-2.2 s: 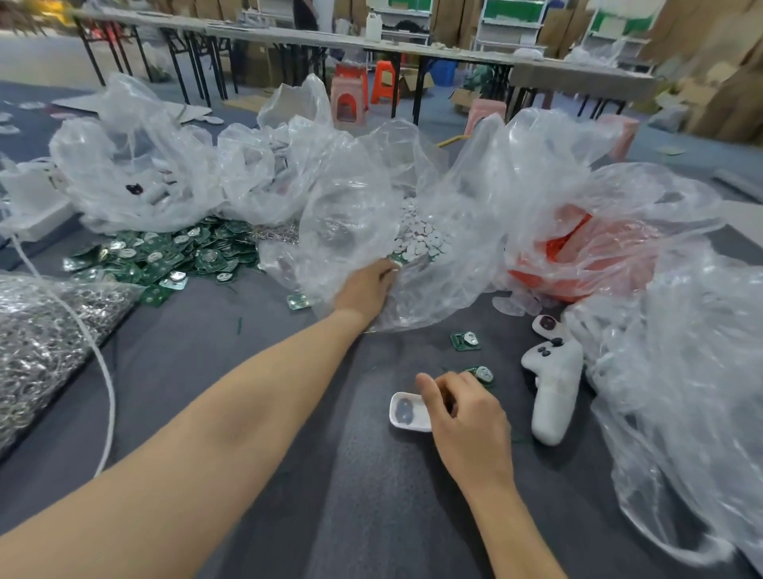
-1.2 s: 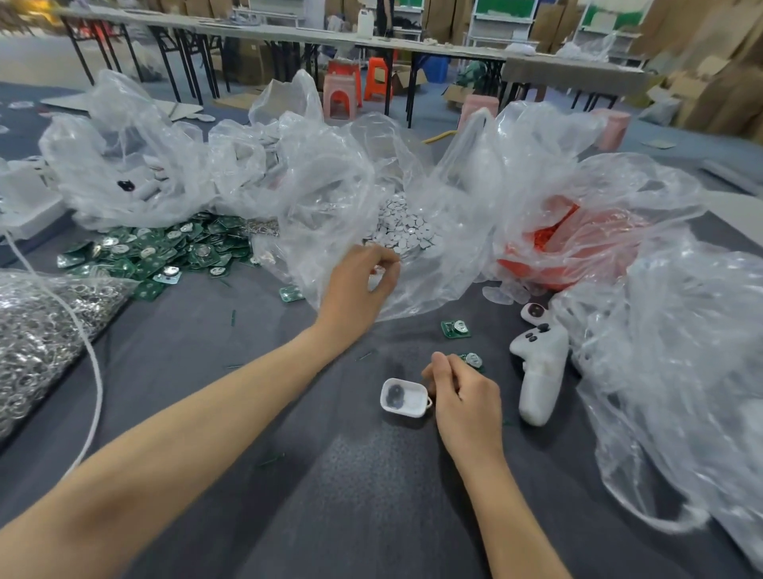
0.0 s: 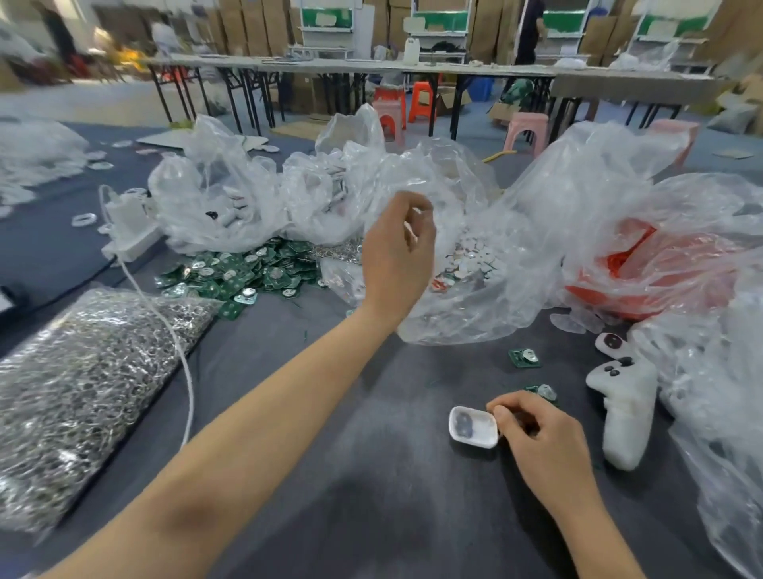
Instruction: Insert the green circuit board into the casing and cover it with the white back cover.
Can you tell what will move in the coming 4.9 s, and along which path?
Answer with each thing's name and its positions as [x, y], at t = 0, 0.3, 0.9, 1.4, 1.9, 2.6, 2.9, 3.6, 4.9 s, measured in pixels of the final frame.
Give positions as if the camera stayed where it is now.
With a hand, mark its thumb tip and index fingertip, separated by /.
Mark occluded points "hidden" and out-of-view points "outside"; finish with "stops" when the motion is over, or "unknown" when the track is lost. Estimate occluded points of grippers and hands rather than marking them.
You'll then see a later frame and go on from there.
green circuit board: [358, 316] [358, 316] [433, 363] [503, 366] [493, 395] [497, 397] [496, 397] [481, 397] [507, 404]
left hand: [421, 214]/[429, 211] [328, 295]/[332, 294] [420, 350]/[433, 359] [495, 378]/[489, 386] [474, 411]/[473, 393] [470, 416]/[472, 408] [467, 416]/[472, 409] [474, 417]/[472, 406] [465, 410]/[464, 402]
right hand: [495, 412]/[489, 418] [491, 403]/[487, 412] [497, 392]/[492, 402] [495, 386]/[494, 368] [497, 389]/[496, 389] [486, 401]/[510, 394] [482, 397]/[505, 374] [491, 387]/[487, 379] [514, 404]/[522, 399]

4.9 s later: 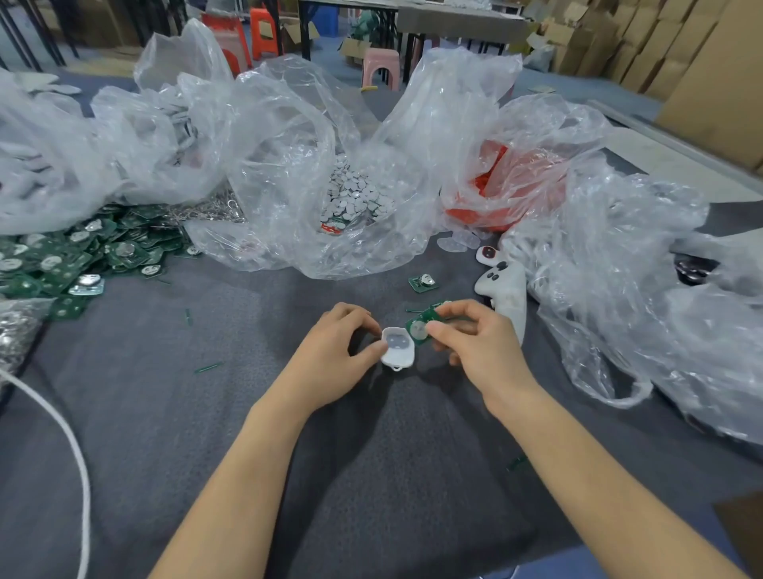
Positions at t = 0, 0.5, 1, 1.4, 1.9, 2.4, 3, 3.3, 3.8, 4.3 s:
white casing with red-rimmed black face: [397, 347] [395, 353] [398, 351] [397, 350] [395, 350] [395, 349] [396, 348] [398, 349] [387, 319] [380, 314]
green circuit board: [422, 326] [402, 343] [401, 344] [399, 346] [397, 346] [396, 346] [397, 347] [398, 349] [385, 320] [378, 314]
left hand: [384, 343]/[382, 336] [397, 370]/[391, 327] [401, 368]/[389, 334] [403, 369]/[388, 335] [404, 367]/[388, 334] [406, 367]/[387, 337] [407, 366]/[389, 337] [397, 345]/[387, 340] [380, 329]/[389, 317] [374, 321]/[380, 306]
right hand: [427, 325]/[433, 317] [410, 331]/[411, 331] [410, 329]/[410, 330] [407, 331]/[407, 333] [406, 331]/[409, 334] [404, 332]/[410, 335] [407, 332]/[416, 339] [405, 332]/[415, 339] [392, 308]/[393, 299] [383, 310]/[384, 299]

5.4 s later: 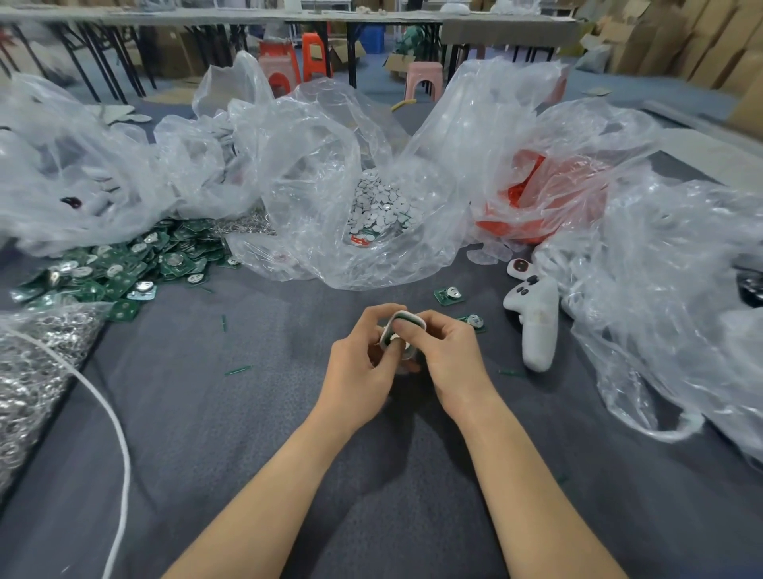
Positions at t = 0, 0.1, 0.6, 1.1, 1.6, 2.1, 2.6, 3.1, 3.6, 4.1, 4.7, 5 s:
white casing with red-rimmed black face: [403, 332] [409, 334] [383, 337] [328, 362] [327, 354] [327, 351] [329, 355] [334, 359] [334, 359] [334, 359] [337, 363] [335, 369]
green circuit board: [401, 332] [407, 333] [384, 337] [336, 357] [329, 351] [328, 349] [330, 352] [335, 357] [335, 357] [335, 357] [340, 362] [333, 370]
white back cover: hidden hidden hidden hidden hidden hidden hidden [309, 263] [367, 314] [375, 318] [400, 336] [348, 351]
left hand: [395, 341]/[406, 311] [402, 339]/[414, 311] [381, 341]/[385, 312] [321, 348]/[322, 337] [226, 177]/[229, 172] [213, 173]/[225, 169] [216, 167]/[223, 162] [286, 263]/[287, 242] [348, 322]/[352, 298] [338, 323]/[340, 305] [342, 385]/[339, 333] [337, 386]/[340, 345]
right hand: [393, 323]/[392, 330] [397, 321]/[400, 331] [384, 328]/[392, 306] [327, 369]/[321, 342] [330, 371]/[328, 369] [333, 362]/[328, 364] [340, 362]/[332, 363] [354, 340]/[342, 338] [383, 315]/[377, 317] [379, 332]/[379, 296] [395, 346]/[393, 316] [344, 368]/[337, 339]

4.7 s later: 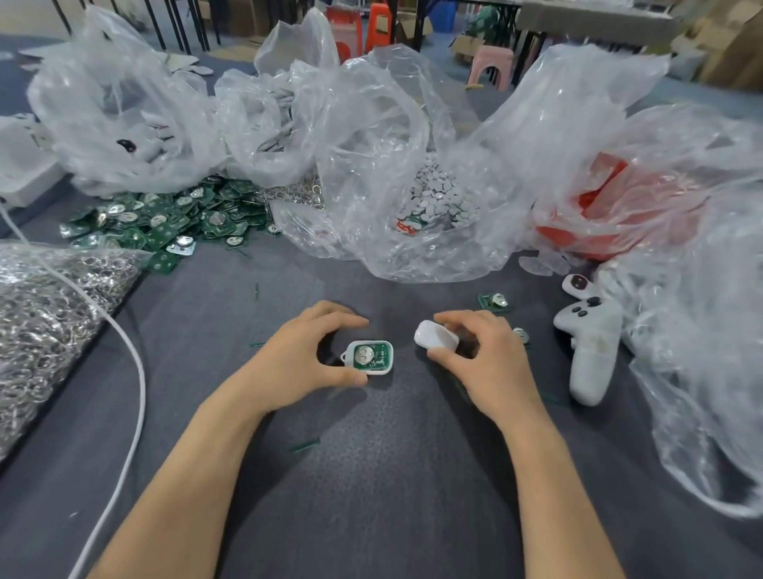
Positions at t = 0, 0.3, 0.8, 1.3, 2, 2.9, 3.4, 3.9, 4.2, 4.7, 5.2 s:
white casing with red-rimmed black face: [368, 357] [365, 363] [370, 359] [368, 361] [374, 365] [369, 367] [373, 371] [379, 360] [383, 352] [392, 349] [397, 350]
white back cover: [436, 338] [380, 346] [412, 348] [406, 351] [404, 339] [377, 363] [380, 367] [387, 357] [385, 348] [394, 345] [398, 348]
left hand: [367, 379]/[372, 323] [362, 379]/[372, 337] [372, 380]/[374, 341] [382, 382]/[375, 345] [368, 387]/[375, 343] [371, 381]/[377, 346] [372, 377]/[382, 346] [386, 378]/[387, 341] [386, 372]/[389, 331] [379, 348]/[392, 322] [387, 344]/[399, 333]
right hand: [429, 348]/[432, 315] [373, 362]/[371, 330] [386, 353]/[382, 333] [368, 364]/[374, 351] [408, 351]/[413, 320] [374, 381]/[374, 356] [384, 381]/[379, 359] [391, 371]/[389, 351] [388, 365]/[387, 340] [397, 357]/[395, 328] [403, 343]/[403, 331]

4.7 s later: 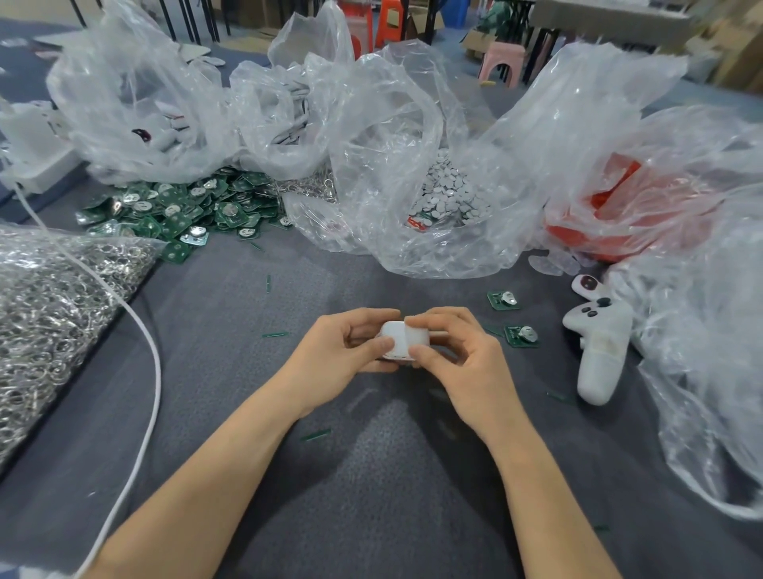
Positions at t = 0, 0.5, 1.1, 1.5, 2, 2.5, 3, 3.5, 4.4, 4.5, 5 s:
white casing with red-rimmed black face: [404, 343] [409, 344] [409, 345] [406, 332] [410, 329] [412, 334] [417, 341] [416, 337] [410, 335] [427, 334] [428, 344]
left hand: [389, 342]/[403, 316] [397, 338]/[409, 327] [397, 330]/[409, 332] [408, 344]/[412, 330] [395, 319]/[407, 311] [413, 342]/[420, 320] [417, 354]/[429, 325] [406, 346]/[425, 322] [404, 341]/[418, 312] [396, 341]/[409, 308] [436, 279]/[460, 270]
right hand: [407, 351]/[406, 322] [413, 337]/[414, 325] [414, 335]/[414, 324] [413, 334]/[414, 314] [417, 333]/[417, 311] [415, 327]/[414, 330] [419, 333]/[415, 336] [420, 323]/[413, 330] [419, 321]/[414, 319] [436, 318]/[437, 311] [462, 320]/[467, 299]

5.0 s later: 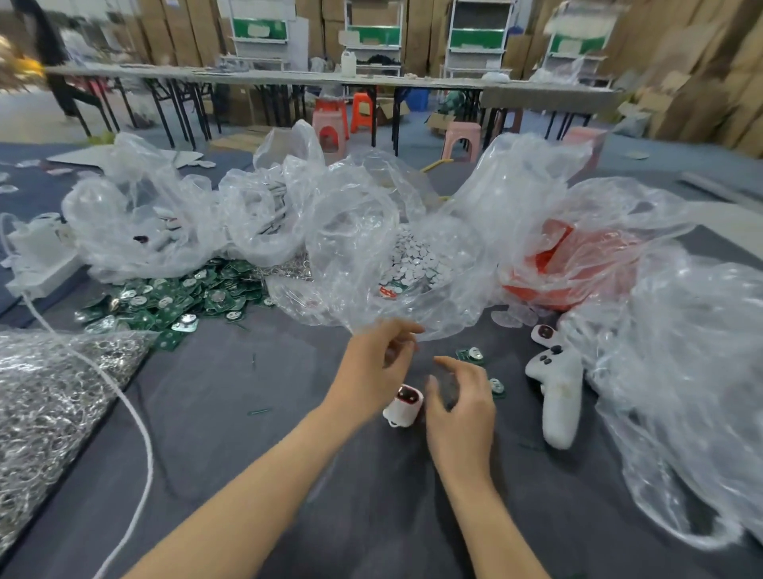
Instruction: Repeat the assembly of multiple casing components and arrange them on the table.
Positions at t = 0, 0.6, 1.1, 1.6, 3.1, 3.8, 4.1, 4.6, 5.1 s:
white casing with red-rimmed black face: [403, 406] [403, 406] [403, 406] [403, 406] [403, 406] [403, 406] [403, 406] [417, 401] [305, 393]
small red plastic part: hidden hidden hidden [589, 244] hidden hidden hidden [727, 253] [404, 379]
left hand: [403, 344]/[422, 334] [403, 349]/[414, 362] [402, 348]/[411, 361] [403, 348]/[413, 362] [403, 354]/[419, 364] [406, 356]/[424, 363] [415, 357]/[424, 363] [440, 425]/[448, 406] [385, 367]/[408, 355]
right hand: [430, 379]/[432, 360] [558, 252]/[549, 245] [544, 270]/[555, 266] [586, 253]/[585, 252] outside [674, 321]/[661, 325] [653, 337]/[654, 335] [746, 250]/[754, 252] [408, 383]/[385, 385]

